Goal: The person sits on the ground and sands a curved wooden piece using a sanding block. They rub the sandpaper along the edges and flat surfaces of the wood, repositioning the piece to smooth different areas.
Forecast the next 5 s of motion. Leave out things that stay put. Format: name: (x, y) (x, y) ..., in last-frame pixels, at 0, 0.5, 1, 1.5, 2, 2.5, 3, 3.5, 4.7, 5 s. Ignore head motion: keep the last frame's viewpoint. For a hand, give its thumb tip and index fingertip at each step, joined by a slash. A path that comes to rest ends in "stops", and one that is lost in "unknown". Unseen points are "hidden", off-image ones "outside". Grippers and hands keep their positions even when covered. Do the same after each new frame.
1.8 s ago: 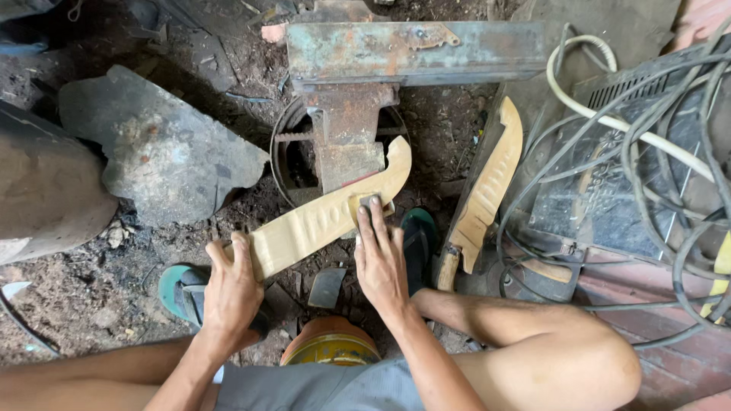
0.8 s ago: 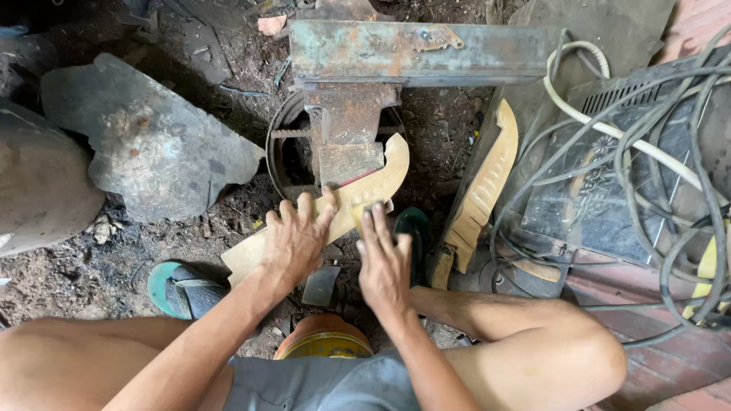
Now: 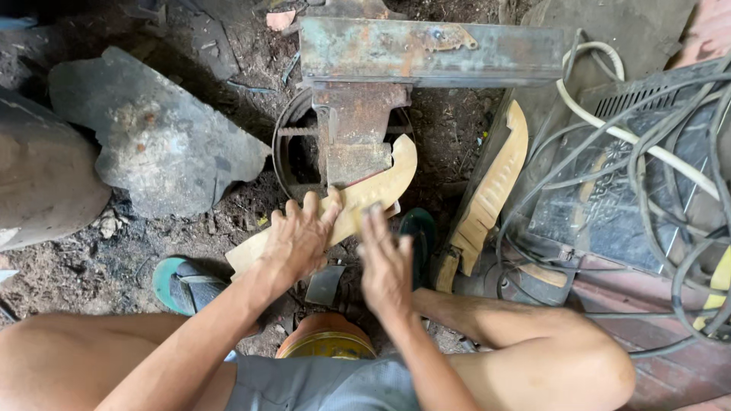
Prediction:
small yellow folded sandpaper: (365, 215) (402, 161) (403, 156) (398, 184) (392, 156) (400, 166) (401, 160) (407, 150) (395, 180) (366, 225)
left hand: (317, 256)/(335, 186) (317, 260)/(334, 191) (316, 236)/(334, 188) (314, 240)/(336, 187) (320, 243)/(337, 195) (317, 244)/(337, 189) (316, 234)/(339, 186) (315, 248)/(338, 190) (316, 257)/(339, 194) (318, 260)/(338, 199)
right hand: (369, 230)/(369, 202) (395, 204)/(397, 176) (404, 188)/(406, 161) (396, 192)/(399, 164) (392, 196)/(392, 171) (402, 183)/(403, 155) (409, 178)/(408, 151) (404, 190)/(408, 158) (386, 227)/(389, 198) (369, 241)/(367, 210)

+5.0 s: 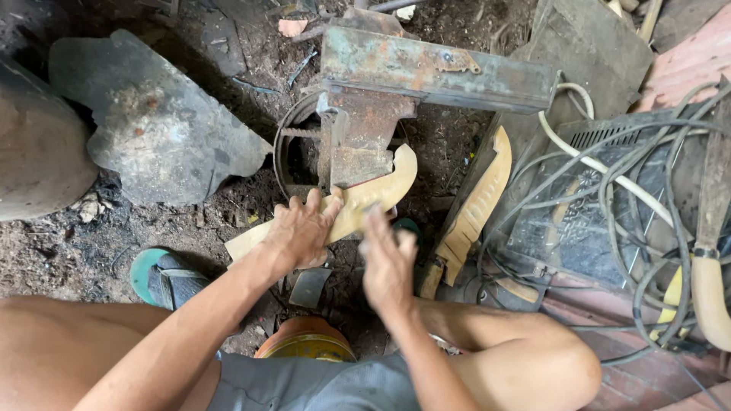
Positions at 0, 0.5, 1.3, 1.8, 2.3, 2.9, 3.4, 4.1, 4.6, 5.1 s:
curved wooden knife sheath: (326, 219) (316, 224) (312, 226) (298, 230) (306, 230) (308, 225) (314, 224) (304, 229) (312, 224) (299, 224)
small yellow folded sandpaper: (365, 215) (393, 181) (371, 176) (353, 177) (336, 192) (340, 186) (361, 179) (341, 190) (371, 172) (326, 192)
left hand: (315, 248)/(338, 189) (283, 271)/(270, 211) (288, 279)/(262, 219) (247, 279)/(253, 244) (249, 290)/(260, 250) (245, 291)/(256, 254) (243, 292)/(256, 251) (252, 291)/(255, 256) (255, 287)/(261, 257) (251, 285)/(261, 258)
right hand: (368, 230)/(368, 200) (388, 206)/(391, 178) (371, 212)/(364, 184) (346, 209)/(344, 176) (338, 221)/(334, 188) (337, 231)/(333, 196) (350, 216)/(352, 185) (332, 226)/(341, 183) (356, 218)/(362, 189) (330, 216)/(334, 174)

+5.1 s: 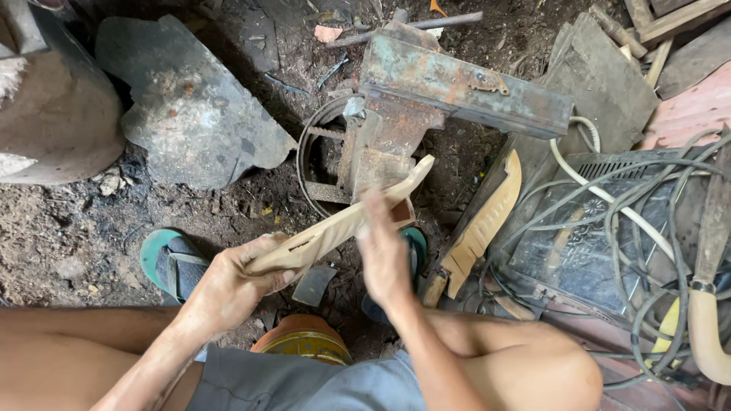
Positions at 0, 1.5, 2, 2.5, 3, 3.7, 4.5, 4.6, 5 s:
curved wooden knife sheath: (343, 225) (337, 231) (328, 234) (346, 230) (342, 233) (332, 241) (326, 236) (316, 229) (320, 227)
small yellow folded sandpaper: (370, 198) (396, 181) (343, 206) (360, 214) (385, 203) (408, 203) stops
left hand: (294, 277)/(303, 252) (290, 272)/(295, 249) (295, 270)/(298, 245) (297, 286)/(306, 257) (270, 298)/(304, 243) (267, 283)/(303, 244) (234, 267)/(264, 224) (220, 263)/(235, 212) (272, 273)/(214, 196)
right hand: (371, 221)/(379, 182) (391, 212)/(391, 183) (350, 236)/(348, 204) (358, 246)/(357, 213) (377, 234)/(380, 200) (395, 233)/(397, 203) (393, 229)/(401, 200) stops

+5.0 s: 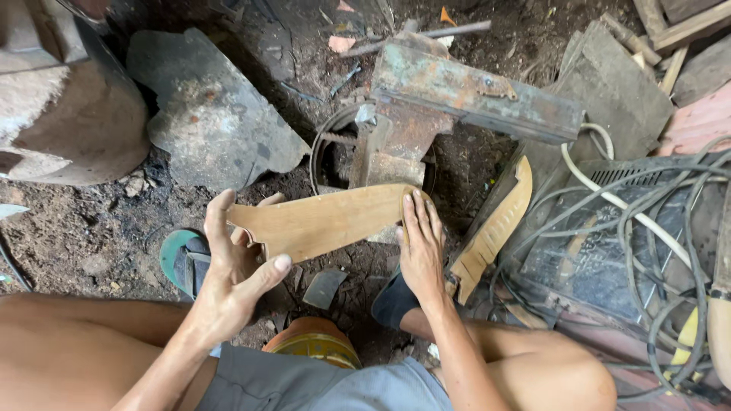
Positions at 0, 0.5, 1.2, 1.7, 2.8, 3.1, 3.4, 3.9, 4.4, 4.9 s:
curved wooden knife sheath: (330, 221) (324, 229) (311, 239) (309, 237) (310, 236) (314, 238) (314, 237) (315, 235) stops
small yellow folded sandpaper: (412, 199) (390, 200) (368, 214) (400, 184) (374, 191) (336, 223) (355, 205) (365, 196) (393, 168) (400, 174)
left hand: (283, 261)/(230, 187) (274, 234)/(286, 217) (262, 260)/(264, 236) (262, 260)/(261, 234) (268, 266)/(266, 238) (269, 267)/(268, 239) stops
right hand: (403, 229)/(411, 197) (380, 235)/(385, 204) (365, 236)/(360, 212) (383, 220)/(384, 194) (356, 220)/(359, 193) (336, 240)/(338, 209) (358, 224)/(357, 197) (355, 224)/(354, 198) (379, 202)/(382, 176) (388, 202)/(396, 176)

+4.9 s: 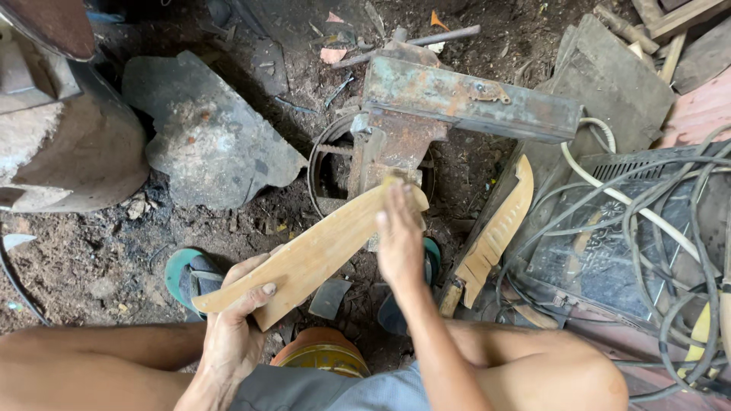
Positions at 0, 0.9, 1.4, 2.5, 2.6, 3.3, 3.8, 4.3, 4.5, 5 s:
curved wooden knife sheath: (316, 252) (321, 248) (319, 248) (349, 292) (360, 297) (360, 288) (357, 281) (363, 277) stops
small yellow folded sandpaper: (394, 184) (411, 192) (424, 187) (379, 219) (384, 224) (366, 238) (371, 211) (376, 186) (374, 190) (376, 184)
left hand: (270, 288)/(269, 256) (270, 288)/(268, 261) (273, 287)/(270, 259) (340, 368)/(320, 314) (342, 381)/(332, 324) (366, 341)/(364, 319) (341, 240)/(375, 248) (342, 240)/(371, 251) (352, 246)/(374, 256) (352, 241)/(370, 248)
right hand: (383, 213)/(391, 187) (394, 212)/(396, 187) (415, 210)/(424, 192) (372, 252)/(375, 226) (378, 249)/(380, 222) (353, 264)/(358, 234) (358, 244)/(369, 213) (366, 214)/(374, 188) (363, 228)/(372, 200) (370, 218)/(374, 190)

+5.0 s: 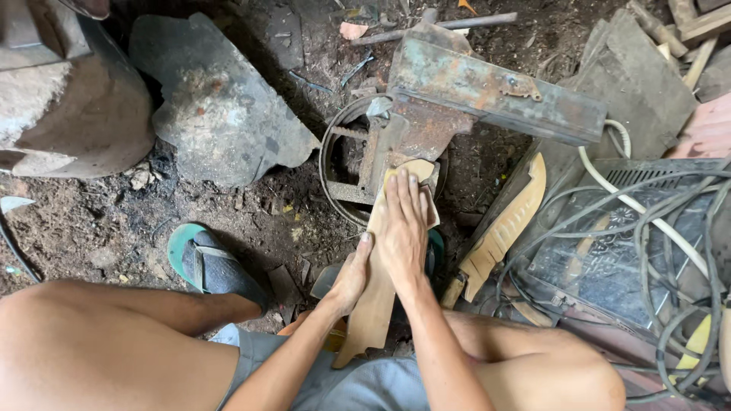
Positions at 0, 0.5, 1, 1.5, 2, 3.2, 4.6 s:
curved wooden knife sheath: (378, 269) (375, 267) (378, 264) (379, 261) (375, 260) (375, 264) (367, 242)
small yellow folded sandpaper: (396, 178) (386, 219) (388, 207) (406, 167) (413, 173) (400, 177) (464, 164)
left hand: (366, 233)/(380, 241) (362, 230)/(372, 234) (368, 234)/(374, 243) (385, 251)/(389, 261) (387, 249)/(391, 262) (389, 246)/(390, 256) (376, 252)/(368, 238)
right hand: (386, 213)/(394, 184) (383, 229)/(384, 199) (385, 230)/(387, 204) (394, 207)/(401, 181) (401, 203)/(404, 177) (396, 198)/(390, 170) (456, 193)/(460, 169)

